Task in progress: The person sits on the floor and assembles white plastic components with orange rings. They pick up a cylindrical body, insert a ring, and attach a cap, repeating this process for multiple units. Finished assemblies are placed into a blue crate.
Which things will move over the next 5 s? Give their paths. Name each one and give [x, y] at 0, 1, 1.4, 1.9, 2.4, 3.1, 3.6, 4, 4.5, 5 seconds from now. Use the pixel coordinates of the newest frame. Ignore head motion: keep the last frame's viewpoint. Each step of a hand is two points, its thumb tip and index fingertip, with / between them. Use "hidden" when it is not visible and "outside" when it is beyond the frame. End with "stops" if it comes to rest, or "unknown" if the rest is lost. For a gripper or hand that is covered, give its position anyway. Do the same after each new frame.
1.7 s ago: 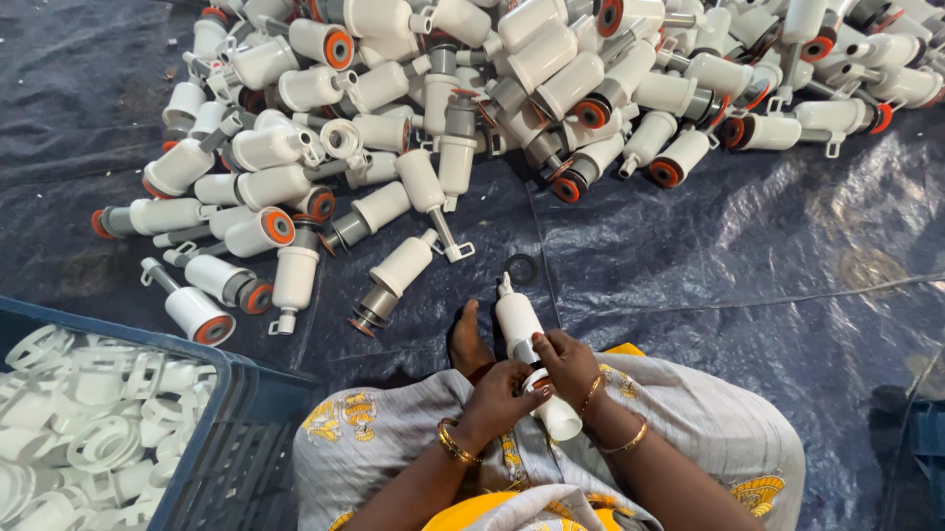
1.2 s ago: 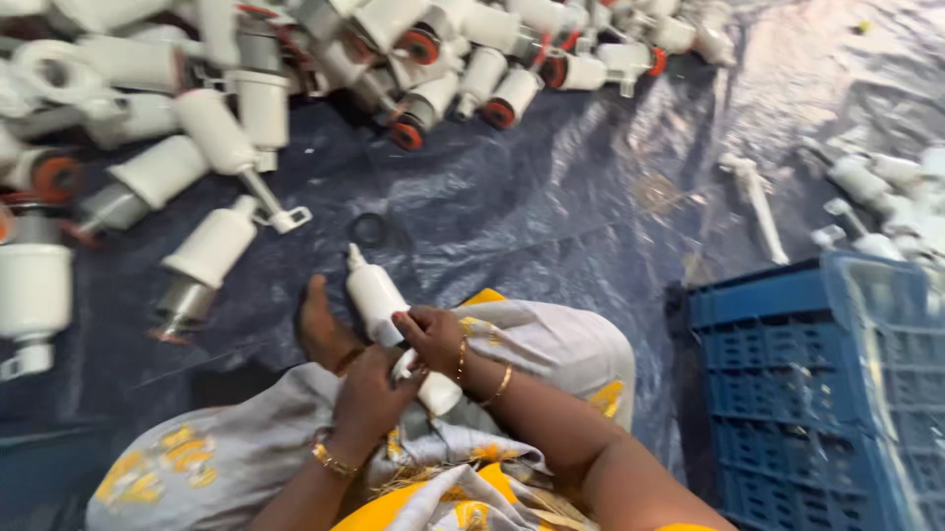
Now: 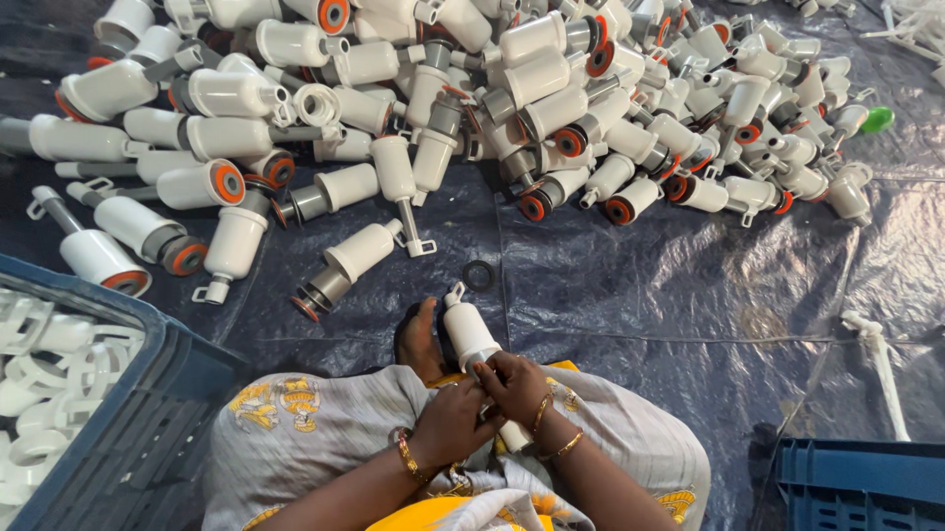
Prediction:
white cylindrical valve body with grey stem and orange ring: [471, 336] [462, 338] [474, 343] [459, 332] [455, 359] [469, 361] [452, 350] [462, 369] [466, 373] [446, 321]
white slotted plastic cap: [509, 426] [503, 427] [497, 415] [485, 350] [479, 330] [511, 330] [474, 346] [483, 364] [477, 364] [488, 357]
left hand: [503, 420]/[496, 402] [500, 417]/[499, 397] [493, 396]/[481, 377] [441, 342]/[456, 329] [433, 335]/[447, 315] [429, 342]/[449, 324] [430, 339]/[454, 341] [451, 359]/[465, 351] [449, 356]/[462, 350] [460, 366]/[461, 338]
right hand: [475, 367]/[486, 373] [485, 355]/[491, 366] [495, 362]/[493, 359] [464, 373]/[491, 327] [464, 356]/[487, 310] [495, 352]/[519, 315] [459, 373]/[478, 319] [468, 397]/[483, 341] [470, 403]/[483, 339] [490, 385]/[503, 334]

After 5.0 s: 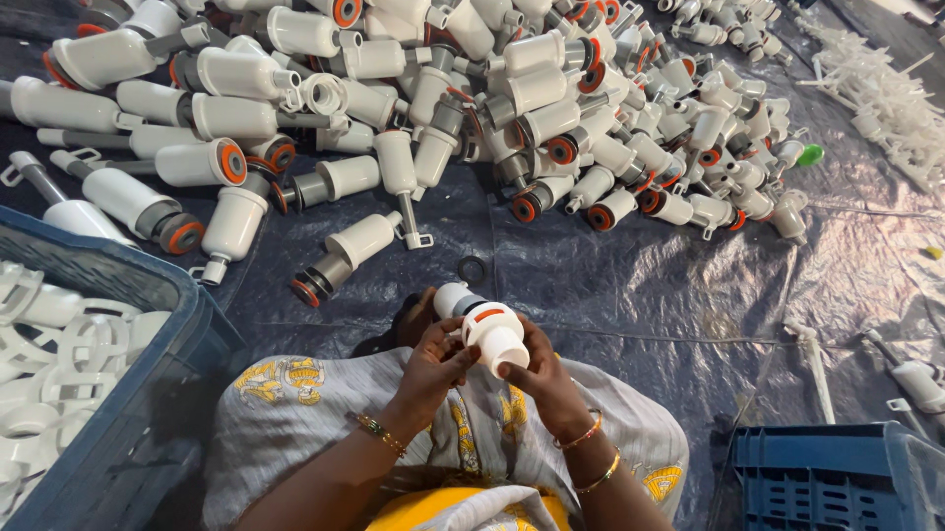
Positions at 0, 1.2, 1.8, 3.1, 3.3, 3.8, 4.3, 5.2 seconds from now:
white cylindrical valve body with grey stem and orange ring: [459, 305] [473, 336] [482, 337] [479, 345] [478, 345] [479, 339] [473, 340] [479, 308]
white slotted plastic cap: [499, 339] [500, 416] [516, 405] [518, 434] [520, 436] [522, 407] [401, 313] [439, 329]
left hand: [472, 348]/[469, 323] [503, 397]/[490, 382] [510, 396]/[495, 384] [522, 433]/[511, 402] [522, 437]/[512, 403] [511, 394]/[507, 366] [383, 314]/[403, 298] [424, 324]/[422, 304]
right hand: [506, 362]/[511, 319] [502, 350]/[496, 360] [536, 331]/[527, 351] [561, 368]/[534, 383] [577, 367]/[544, 379] [584, 354]/[555, 364] [551, 346]/[527, 349] [471, 347]/[472, 334]

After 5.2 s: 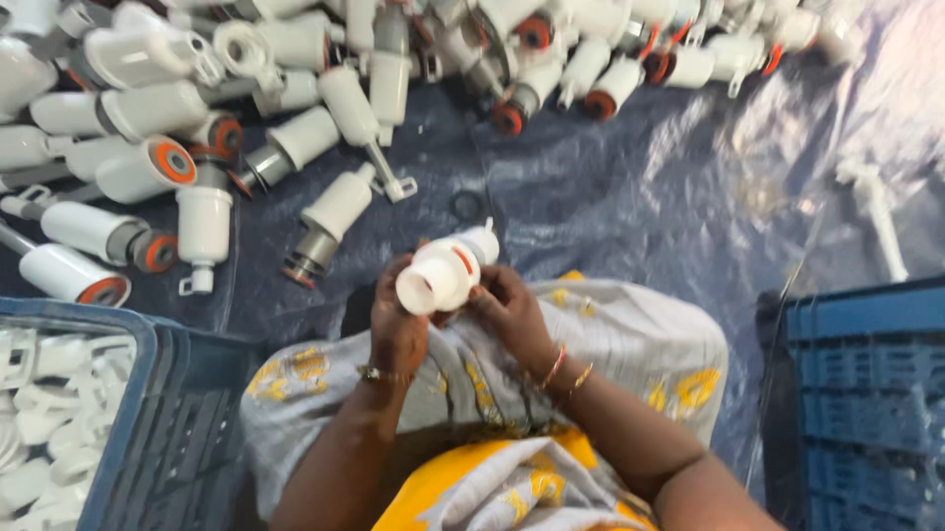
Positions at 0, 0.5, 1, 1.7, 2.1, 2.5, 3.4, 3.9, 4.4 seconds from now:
white cylindrical valve body with grey stem and orange ring: [472, 248] [469, 282] [465, 283] [470, 289] [472, 274] [473, 229] [512, 313] [501, 283] [453, 316]
white slotted plastic cap: [436, 280] [469, 265] [510, 340] [519, 361] [519, 353] [530, 358] [496, 325] [460, 259] [409, 280]
left hand: [417, 279]/[412, 257] [436, 283]/[430, 255] [499, 324]/[491, 302] [516, 346]/[500, 324] [526, 342]/[511, 312] [522, 369]/[499, 330] [459, 306]/[473, 297] [402, 256]/[422, 245] [398, 262]/[375, 230]
right hand: [472, 291]/[472, 275] [494, 288]/[485, 278] [513, 266]/[502, 267] [499, 292]/[505, 303] [530, 286]/[525, 300] [610, 337]/[563, 313] [525, 346]/[513, 274] [491, 322]/[505, 259] [461, 350]/[468, 283]

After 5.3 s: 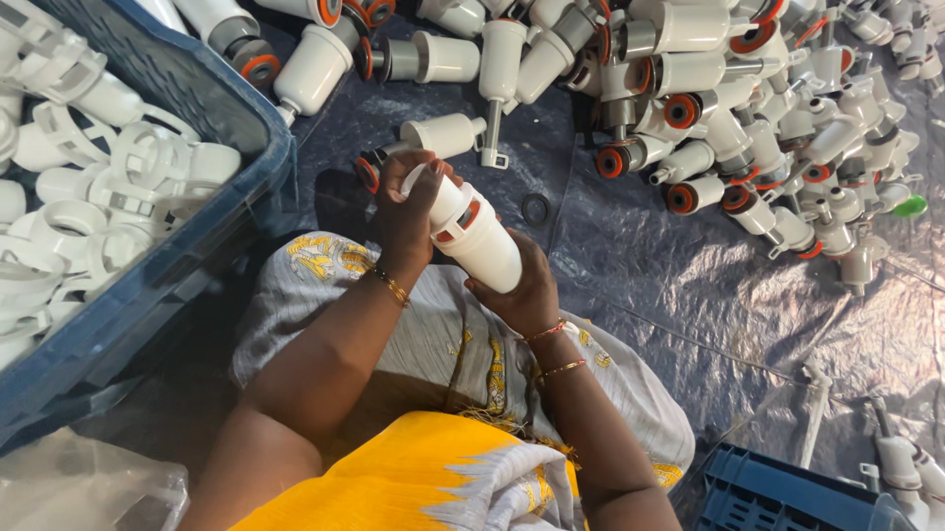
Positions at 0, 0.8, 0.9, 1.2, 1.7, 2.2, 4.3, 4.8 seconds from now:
white cylindrical valve body with grey stem and orange ring: [486, 251] [476, 266] [482, 291] [490, 253] [503, 284] [490, 269] [506, 307] [504, 309]
white slotted plastic cap: [442, 201] [438, 208] [448, 223] [457, 196] [487, 209] [454, 215] [463, 276] [460, 278]
left hand: [439, 168]/[431, 157] [449, 177]/[436, 156] [451, 202]/[452, 171] [459, 175]/[452, 143] [489, 226]/[499, 177] [468, 192]/[458, 173] unknown
right hand: [468, 286]/[505, 231] [465, 302]/[487, 257] [488, 314]/[464, 278] [480, 287]/[496, 254] [520, 300]/[482, 294] [492, 301]/[513, 252] [497, 335]/[529, 290] [494, 338]/[529, 293]

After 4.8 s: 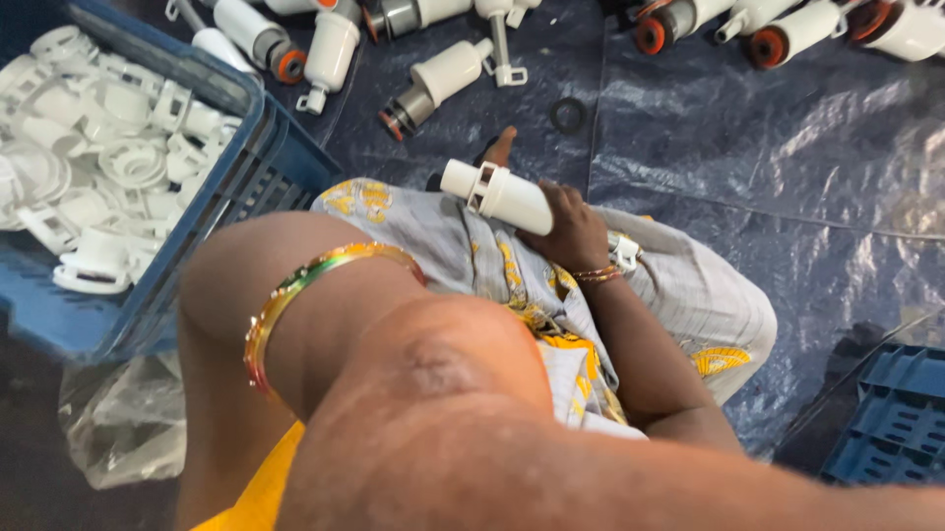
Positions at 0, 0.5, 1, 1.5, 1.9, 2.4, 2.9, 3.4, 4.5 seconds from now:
white cylindrical valve body with grey stem and orange ring: [523, 205] [521, 201] [521, 202] [543, 172] [490, 170] [475, 175] [472, 145] [501, 126] [526, 154]
white slotted plastic cap: [471, 183] [472, 182] [471, 182] [503, 123] [443, 124] [421, 127] [406, 118] [399, 147] [479, 185]
right hand: [520, 236]/[543, 183] [522, 233]/[541, 181] [519, 231]/[540, 180] [528, 205]/[567, 155] [480, 204]/[510, 165] [482, 197]/[479, 179] [474, 186]/[491, 119] [504, 151]/[532, 72] [549, 154]/[566, 128]

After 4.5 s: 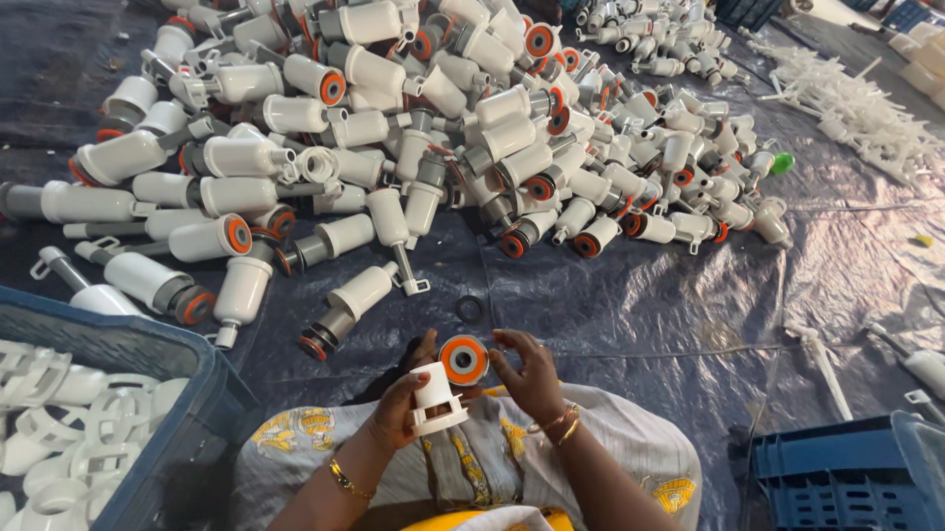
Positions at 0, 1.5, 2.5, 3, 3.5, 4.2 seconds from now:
white slotted plastic cap: [434, 400] [494, 361] [490, 384] stops
left hand: [424, 373]/[457, 350] [454, 362]/[470, 348] [459, 386]/[468, 373] [458, 386]/[469, 372] [471, 390]/[472, 370] [471, 393]/[464, 379]
right hand: [487, 359]/[493, 334] [468, 380]/[484, 339] [473, 404]/[486, 358] [468, 403]/[484, 357] [502, 390]/[505, 353] [503, 398]/[490, 374]

